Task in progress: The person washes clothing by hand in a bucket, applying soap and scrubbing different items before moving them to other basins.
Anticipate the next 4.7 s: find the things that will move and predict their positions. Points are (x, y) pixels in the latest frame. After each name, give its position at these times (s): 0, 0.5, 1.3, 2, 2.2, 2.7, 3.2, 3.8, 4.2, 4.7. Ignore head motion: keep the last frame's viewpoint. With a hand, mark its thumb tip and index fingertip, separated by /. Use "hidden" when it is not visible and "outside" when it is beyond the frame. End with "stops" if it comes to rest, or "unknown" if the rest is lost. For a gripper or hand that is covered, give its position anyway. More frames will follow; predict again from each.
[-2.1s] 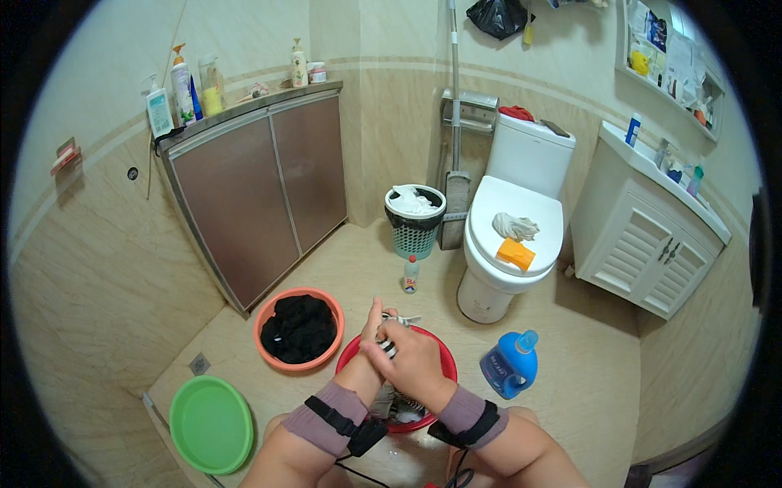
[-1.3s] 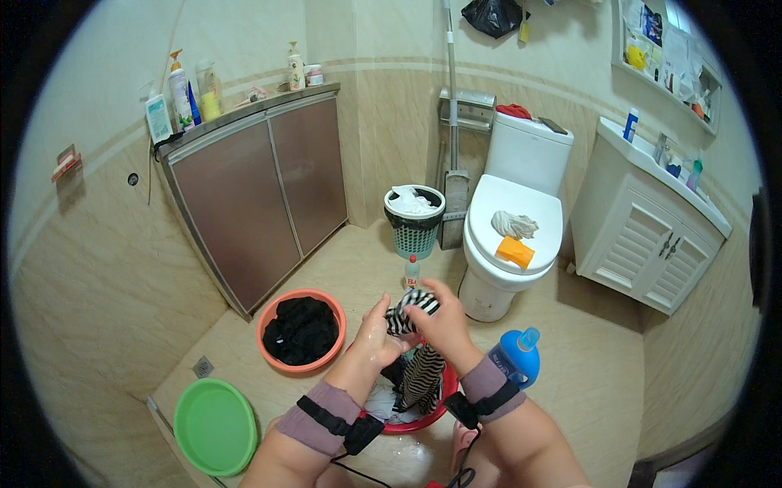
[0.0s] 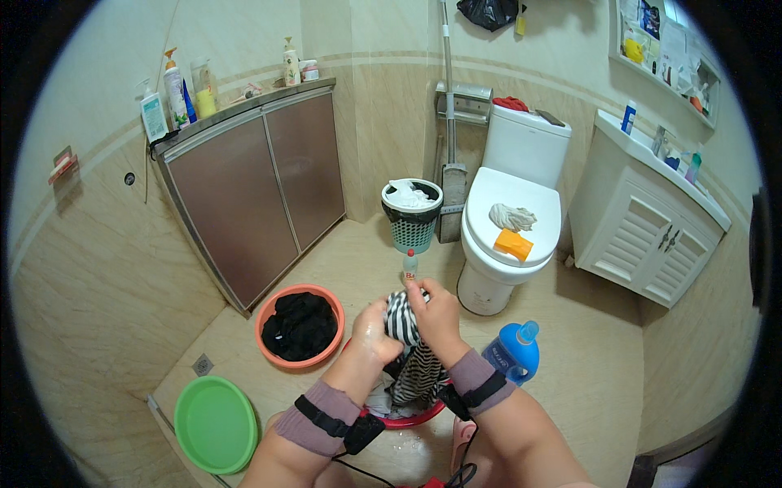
black and white striped garment: (403, 327) (372, 330) (367, 351) (379, 330) (402, 322) (402, 328) (416, 342) (404, 336) (394, 333) (400, 327)
left hand: (392, 298)/(409, 297) (359, 280)/(359, 281) (351, 299)/(362, 314) (375, 288)/(389, 295) (389, 292)/(402, 302) (383, 290)/(408, 290) (395, 298)/(416, 314) (389, 295)/(408, 301) (384, 289)/(395, 299) (355, 277)/(386, 291)
right hand: (409, 287)/(416, 291) (361, 352)/(367, 325) (347, 347)/(362, 338) (372, 349)/(374, 325) (389, 313)/(398, 307) (405, 291)/(419, 292) (412, 317)/(411, 288) (391, 309)/(404, 303) (388, 314)/(400, 305) (405, 310)/(409, 289)

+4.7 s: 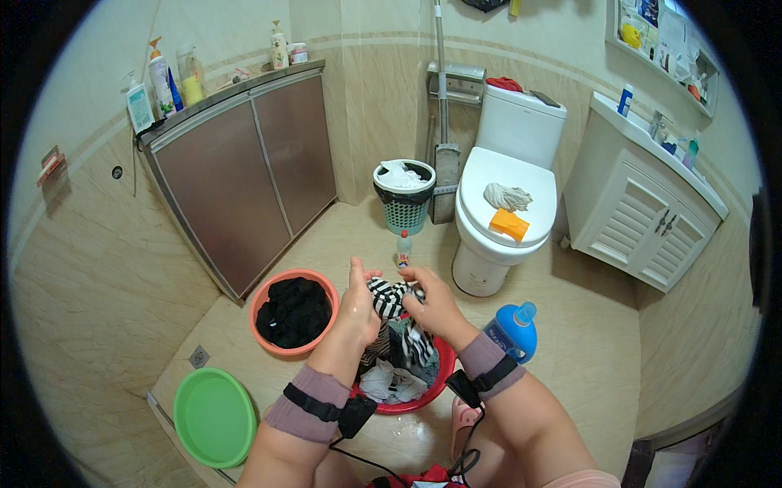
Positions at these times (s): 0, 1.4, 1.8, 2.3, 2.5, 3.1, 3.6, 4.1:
black and white striped garment: (397, 310) (400, 326) (384, 307) (376, 307) (406, 336) (401, 310) (385, 301) (410, 319)
left hand: (350, 259)/(383, 273) (382, 277)/(394, 283) (350, 261)/(371, 263) (361, 264)/(394, 274) (379, 280)/(394, 280) (370, 264)/(384, 263) (362, 263)/(375, 261) (380, 278)/(396, 275)
right hand: (402, 293)/(405, 270) (402, 277)/(405, 282) (383, 298)/(393, 265) (366, 338)/(367, 327) (382, 301)/(393, 298) (400, 277)/(411, 276) (389, 322)/(387, 279) (388, 292)/(401, 283)

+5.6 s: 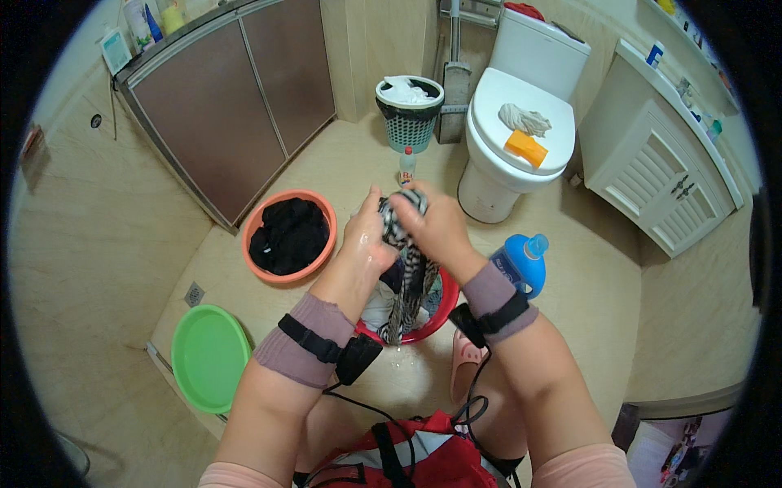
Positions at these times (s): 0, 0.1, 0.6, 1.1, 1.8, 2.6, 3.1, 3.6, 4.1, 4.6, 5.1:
black and white striped garment: (407, 254) (406, 255) (396, 236) (379, 232) (403, 245) (399, 220) (399, 219) (396, 221) (398, 226) (408, 258) (396, 241)
left hand: (374, 186)/(390, 193) (371, 185)/(391, 194) (350, 180)/(368, 176) (367, 188)/(384, 194) (375, 173)/(394, 180) (388, 192)/(410, 201) (384, 189)/(404, 200) (377, 192)/(385, 194) (378, 192)/(399, 202) (383, 187)/(402, 202) (369, 190)/(390, 191)
right hand: (389, 211)/(399, 201) (390, 210)/(400, 203) (394, 210)/(404, 184) (377, 226)/(390, 214) (408, 198)/(404, 178) (385, 213)/(399, 211) (385, 215)/(394, 206) (386, 216)/(392, 200) (384, 219)/(390, 203) (401, 193)/(408, 193) (396, 195)/(405, 192)

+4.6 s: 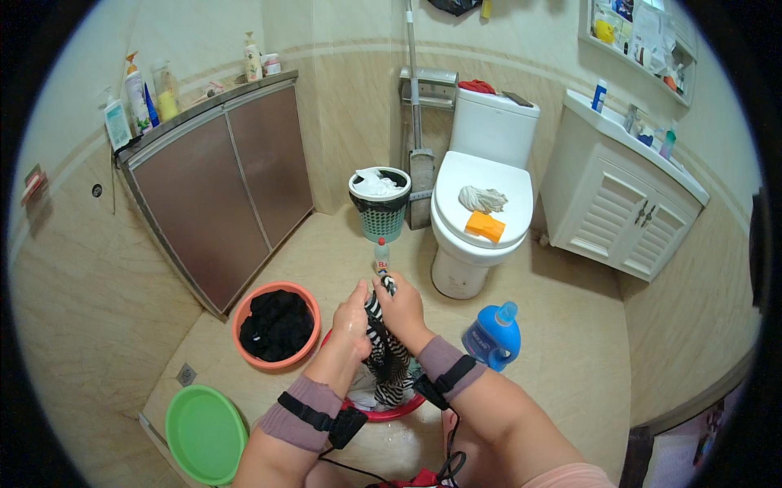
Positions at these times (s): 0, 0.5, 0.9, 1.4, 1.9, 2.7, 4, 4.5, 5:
black and white striped garment: (384, 342) (371, 328) (382, 349) (360, 329) (384, 319) (390, 347) (392, 347) (386, 335) (376, 333)
left hand: (356, 282)/(374, 294) (345, 285)/(363, 284) (364, 290)/(380, 295) (349, 284)/(359, 294) (351, 272)/(372, 272) (362, 284)/(379, 289) (369, 288)/(390, 296) (370, 281)/(391, 286) (352, 272)/(367, 283)
right hand: (372, 286)/(378, 285) (366, 289)/(375, 285) (364, 292)/(376, 293) (346, 313)/(356, 306) (396, 263)/(391, 271) (375, 290)/(380, 283) (374, 289)/(386, 292) (381, 272)/(382, 280) (371, 286)/(377, 293)

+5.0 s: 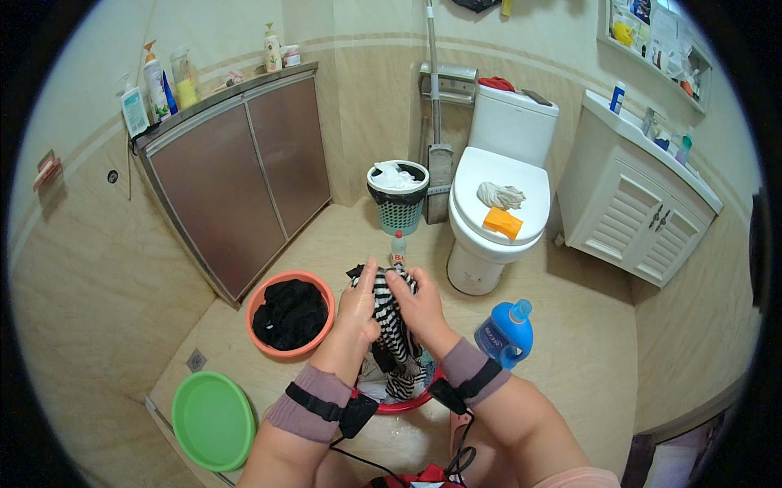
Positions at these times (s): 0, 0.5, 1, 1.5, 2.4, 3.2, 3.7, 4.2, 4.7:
black and white striped garment: (391, 323) (391, 362) (396, 331) (379, 297) (394, 335) (405, 331) (392, 312) (387, 312) (388, 290)
left hand: (370, 261)/(384, 273) (367, 271)/(388, 285) (408, 277)/(398, 274) (345, 260)/(353, 262) (372, 276)/(390, 277) (378, 273)/(400, 280) (368, 272)/(398, 281) (379, 290)/(389, 285) (364, 259)/(379, 256)
right hand: (389, 276)/(394, 284) (371, 292)/(384, 301) (411, 271)/(404, 272) (372, 307)/(386, 260) (386, 295)/(388, 279) (393, 288)/(393, 284) (370, 312)/(387, 307) (376, 294)/(388, 299) (397, 274)/(407, 272)

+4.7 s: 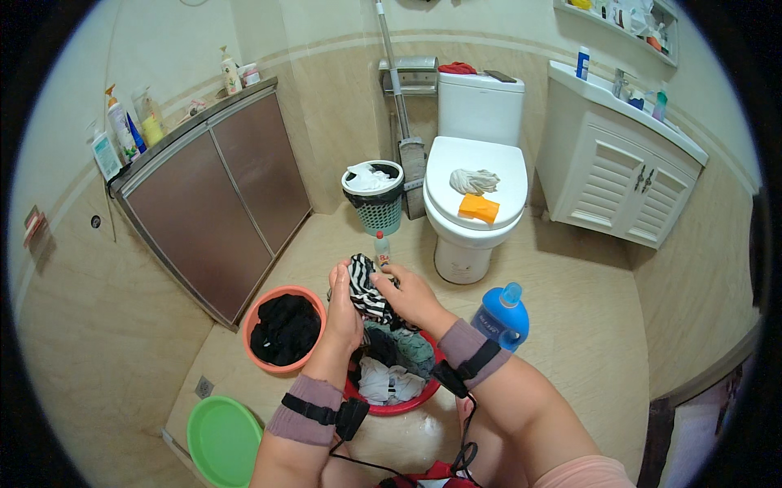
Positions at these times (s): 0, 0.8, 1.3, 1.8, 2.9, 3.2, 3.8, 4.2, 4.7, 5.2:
black and white striped garment: (369, 293) (347, 311) (367, 299) (378, 320) (379, 323) (385, 321) (347, 300) (381, 323) (366, 304) (375, 350)
left hand: (340, 266)/(356, 260) (313, 273)/(357, 276) (346, 272)/(359, 275) (338, 267)/(353, 260) (344, 279)/(363, 286) (336, 271)/(368, 270) (323, 273)/(347, 273) (339, 274)/(354, 279) (353, 278)/(326, 274) (347, 276)/(360, 285)
right hand: (375, 276)/(387, 272) (348, 328)/(342, 304) (366, 292)/(375, 277) (364, 296)/(381, 260) (371, 286)/(377, 285) (370, 283)/(374, 271) (336, 330)/(344, 323) (369, 283)/(378, 282) (356, 310)/(357, 275) (347, 313)/(358, 310)

